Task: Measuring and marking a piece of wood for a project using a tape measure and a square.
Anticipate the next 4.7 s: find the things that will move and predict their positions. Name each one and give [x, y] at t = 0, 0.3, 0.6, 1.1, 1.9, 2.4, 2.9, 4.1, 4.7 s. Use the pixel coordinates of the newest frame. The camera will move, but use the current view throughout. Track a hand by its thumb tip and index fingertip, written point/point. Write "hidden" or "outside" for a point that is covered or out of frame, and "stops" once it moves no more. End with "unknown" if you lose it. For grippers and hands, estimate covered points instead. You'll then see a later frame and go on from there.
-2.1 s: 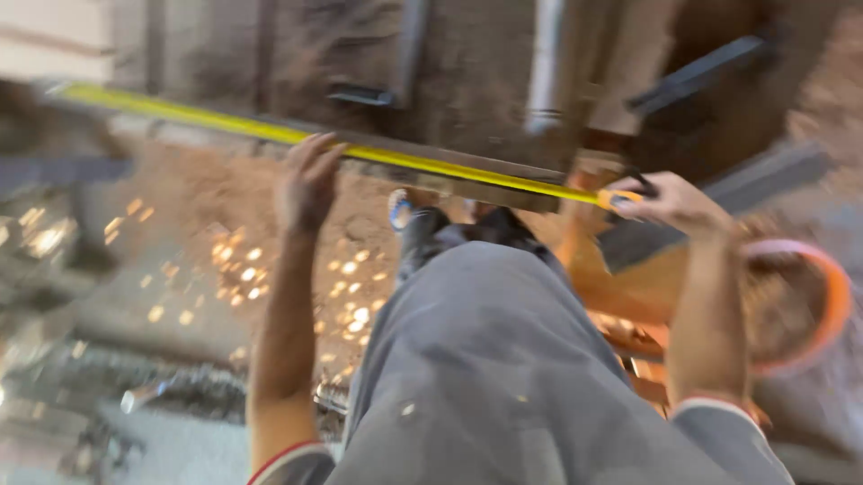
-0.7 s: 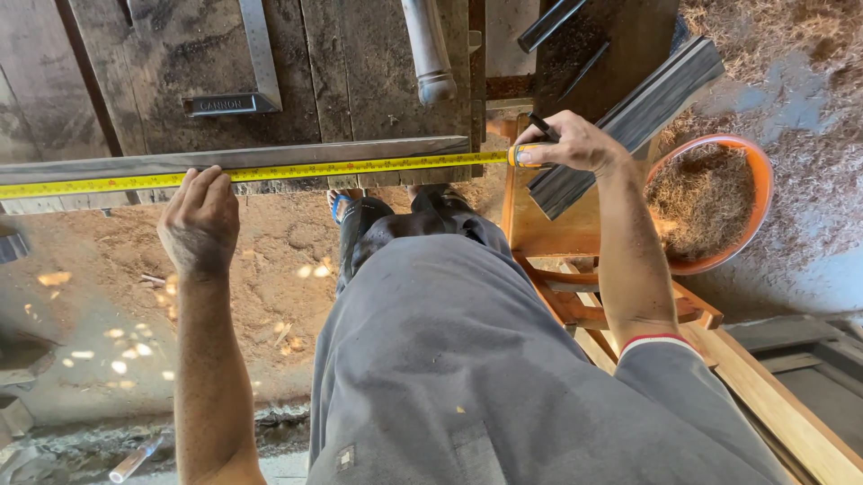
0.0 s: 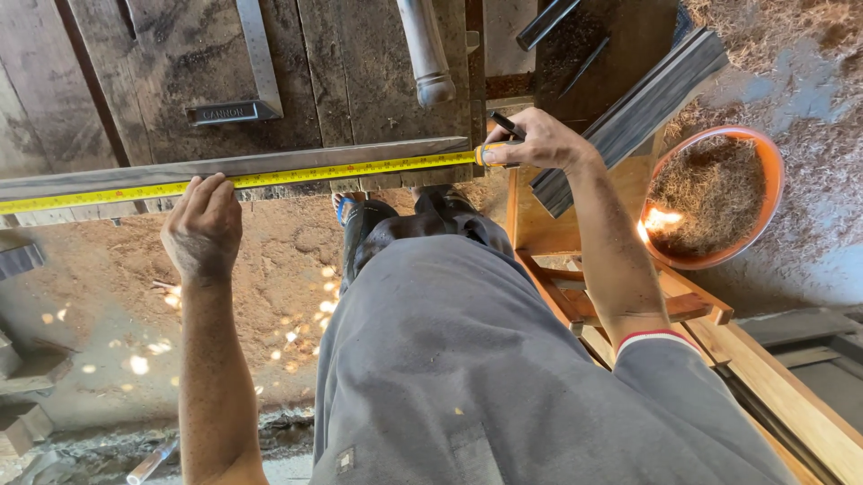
yellow tape measure: [488, 155] [484, 157] [484, 157] [483, 156] [486, 155] [497, 156] [495, 160] [494, 154] [492, 120]
pen with black cap: [508, 127] [504, 129] [505, 129] [505, 127] [505, 130] [530, 139] [530, 139] [523, 127] [547, 99]
left hand: [226, 185]/[227, 183] [229, 185]/[228, 184] [224, 180]/[226, 186] [227, 179]/[226, 180] [230, 180]/[231, 178] [247, 188]/[244, 176] [248, 194]/[243, 178] [253, 196]/[237, 184] [267, 203]/[251, 178]
right hand: [490, 160]/[486, 152] [486, 162]/[483, 153] [487, 162]/[483, 152] [486, 161]/[482, 151] [485, 164]/[481, 151] [509, 167]/[500, 155] [509, 171]/[494, 150] [497, 158]/[488, 141] [512, 126]/[515, 102]

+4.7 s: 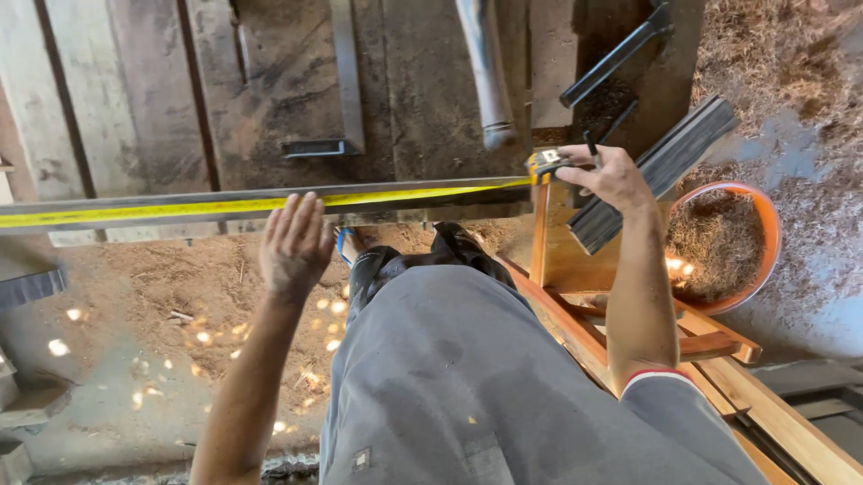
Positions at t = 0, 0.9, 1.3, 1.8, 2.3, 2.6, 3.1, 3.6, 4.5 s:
yellow tape measure: [546, 164] [488, 206] [489, 191] [469, 204] [459, 207] [462, 206] [456, 209] [467, 203] [497, 182]
pen with black cap: [593, 151] [415, 126] [56, 283] [53, 252] [45, 258] [43, 258] [48, 254] [35, 257] [540, 93]
left hand: [330, 222]/[317, 198] [377, 230]/[368, 199] [407, 208]/[395, 181] [400, 204]/[390, 174] [397, 207]/[384, 177] [398, 207]/[387, 176] [394, 212]/[384, 179] [400, 208]/[392, 176] [369, 223]/[366, 188]
right hand: [562, 171]/[562, 151] [414, 133]/[413, 132] [69, 295]/[36, 277] [60, 264]/[34, 241] [57, 270]/[26, 248] [51, 269]/[24, 247] [53, 266]/[30, 243] [41, 268]/[17, 247] [512, 133]/[518, 101]

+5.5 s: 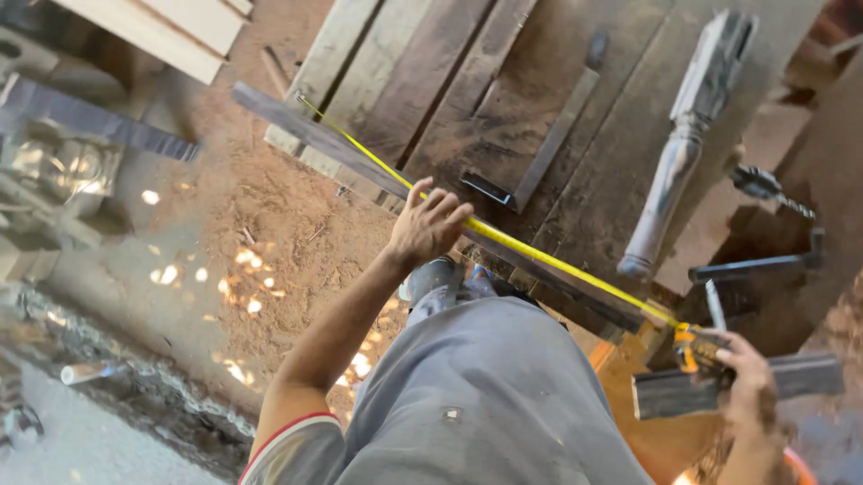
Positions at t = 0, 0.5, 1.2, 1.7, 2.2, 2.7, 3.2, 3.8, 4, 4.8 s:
yellow tape measure: [696, 349] [612, 355] [667, 349] [647, 276] [579, 237] [583, 247] stops
pen with black cap: [717, 321] [620, 316] [690, 308] [693, 243] [602, 204] [675, 242] [497, 297] [372, 231] [359, 223] [367, 225]
metal try square with black handle: [550, 148] [550, 148] [550, 148] [550, 148] [538, 152] [581, 156] [483, 130] [360, 122] [359, 120] [370, 125]
left hand: [461, 223]/[467, 206] [427, 144]/[448, 130] [401, 84]/[405, 81] [472, 185]/[487, 176] [512, 218]/[493, 190] [556, 183]/[540, 170] [422, 166]/[430, 172] [332, 196]/[338, 153] [332, 208]/[352, 174] [338, 192]/[350, 180]
right hand: [722, 355]/[701, 332] [604, 357]/[612, 339] [638, 354]/[656, 330] [621, 277]/[655, 258] [562, 243]/[590, 223] [587, 271]/[651, 222] [503, 264]/[496, 266] [374, 206]/[374, 208] [359, 199]/[360, 202] [360, 204]/[364, 220]

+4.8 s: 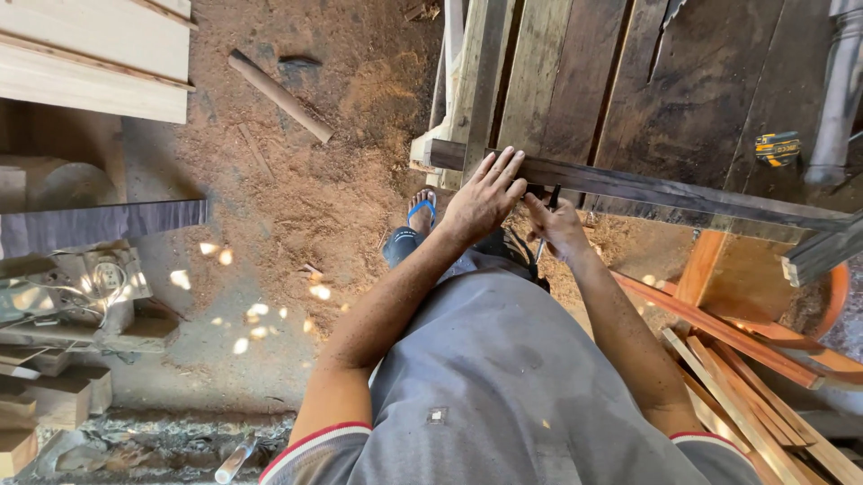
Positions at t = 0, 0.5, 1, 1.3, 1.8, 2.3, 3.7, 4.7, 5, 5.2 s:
pen with black cap: [547, 220] [635, 183] [576, 126] [538, 116] [494, 107] [478, 106] [446, 120] [573, 213] [615, 213] [625, 227]
metal try square with black handle: [483, 108] [481, 112] [475, 117] [470, 118] [470, 106] [470, 109] [473, 100] [585, 152] [568, 218] [537, 208]
left hand: [511, 200]/[518, 181] [510, 198]/[514, 184] [506, 199]/[511, 182] [502, 200]/[510, 179] [503, 198]/[509, 173] [503, 201]/[510, 172] [503, 208]/[503, 183] [564, 260]/[587, 245] [551, 265]/[578, 241] [526, 239]/[518, 207]
right hand: [530, 201]/[535, 215] [642, 157]/[610, 180] [554, 120]/[551, 120] [513, 119]/[515, 122] [470, 117]/[479, 121] [453, 120]/[466, 120] [432, 143]/[459, 143] [584, 217]/[559, 234] [592, 220]/[582, 221] [601, 230]/[593, 229]

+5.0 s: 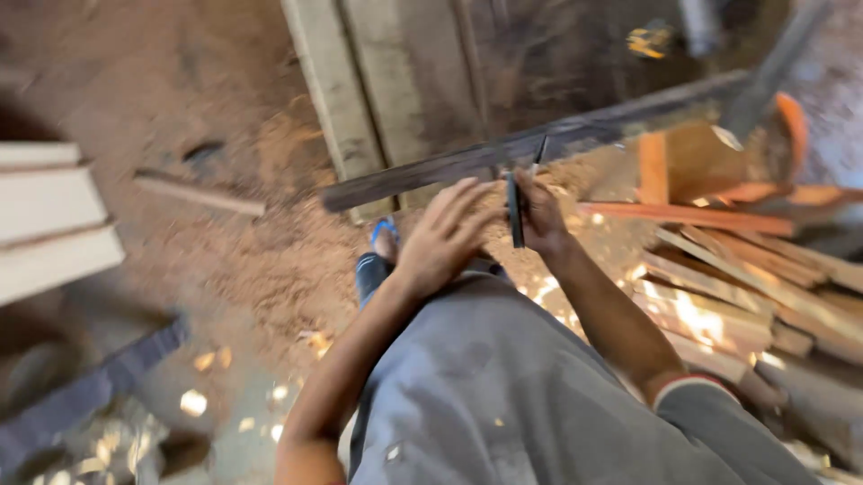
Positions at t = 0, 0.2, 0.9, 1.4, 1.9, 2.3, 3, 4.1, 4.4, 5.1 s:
pen with black cap: [538, 160] [555, 170] [604, 166] [600, 132] [409, 122] [370, 128] [364, 133] [345, 144] [337, 144] [329, 164]
metal try square with black handle: [499, 182] [468, 184] [482, 177] [482, 166] [492, 161] [481, 161] stops
long dark wooden strip: [533, 141] [543, 143] [553, 138] [556, 135] [553, 136] stops
left hand: [481, 239]/[493, 206] [452, 222]/[437, 193] [418, 178]/[452, 190] [413, 170]/[450, 182] [412, 168]/[443, 177] [412, 170]/[435, 177] [415, 170]/[434, 178] [419, 174]/[435, 177] stops
right hand: [520, 176]/[511, 180] [533, 182]/[526, 183] [574, 169]/[573, 183] [597, 112]/[563, 126] [384, 135]/[385, 134] [351, 151]/[357, 145] [346, 157]/[353, 150] [334, 170]/[346, 163] [329, 175]/[345, 166] [328, 186]/[347, 175]

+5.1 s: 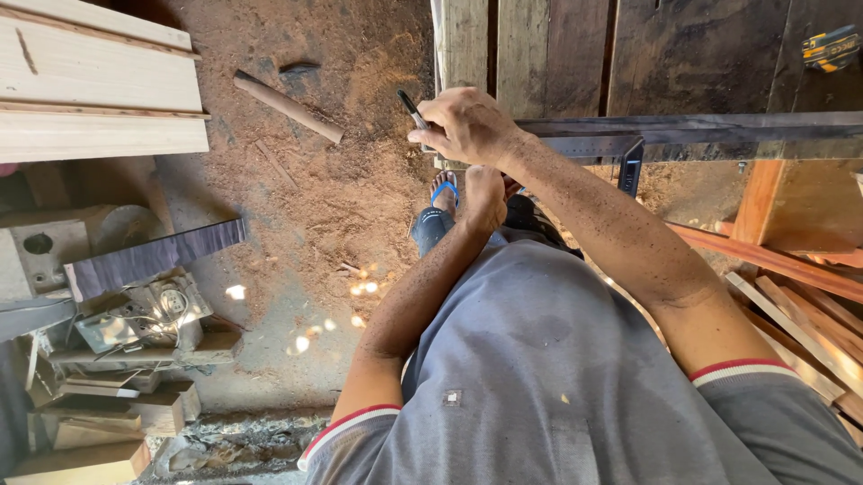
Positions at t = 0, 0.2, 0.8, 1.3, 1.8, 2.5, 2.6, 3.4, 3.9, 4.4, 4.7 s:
pen with black cap: [417, 117] [484, 114] [672, 270] [728, 174] [574, 148] [610, 103] [587, 100] [433, 93] [425, 103] [427, 98] [430, 97]
metal try square with black handle: [566, 147] [592, 148] [622, 143] [579, 112] [461, 78] [457, 80] [456, 81] [456, 67] stops
left hand: [498, 151]/[510, 158] [495, 144]/[514, 159] [536, 124]/[558, 138] [591, 186]/[589, 165] [519, 181]/[525, 149] [514, 180]/[520, 146] [514, 178]/[519, 146] [505, 179]/[515, 159] stops
right hand: [412, 138]/[431, 132] [477, 118]/[488, 125] [684, 241]/[700, 229] [660, 184]/[662, 178] [536, 162]/[530, 162] [590, 100]/[576, 118] [556, 99]/[551, 107] [423, 126]/[450, 124] [416, 135]/[446, 127] stops

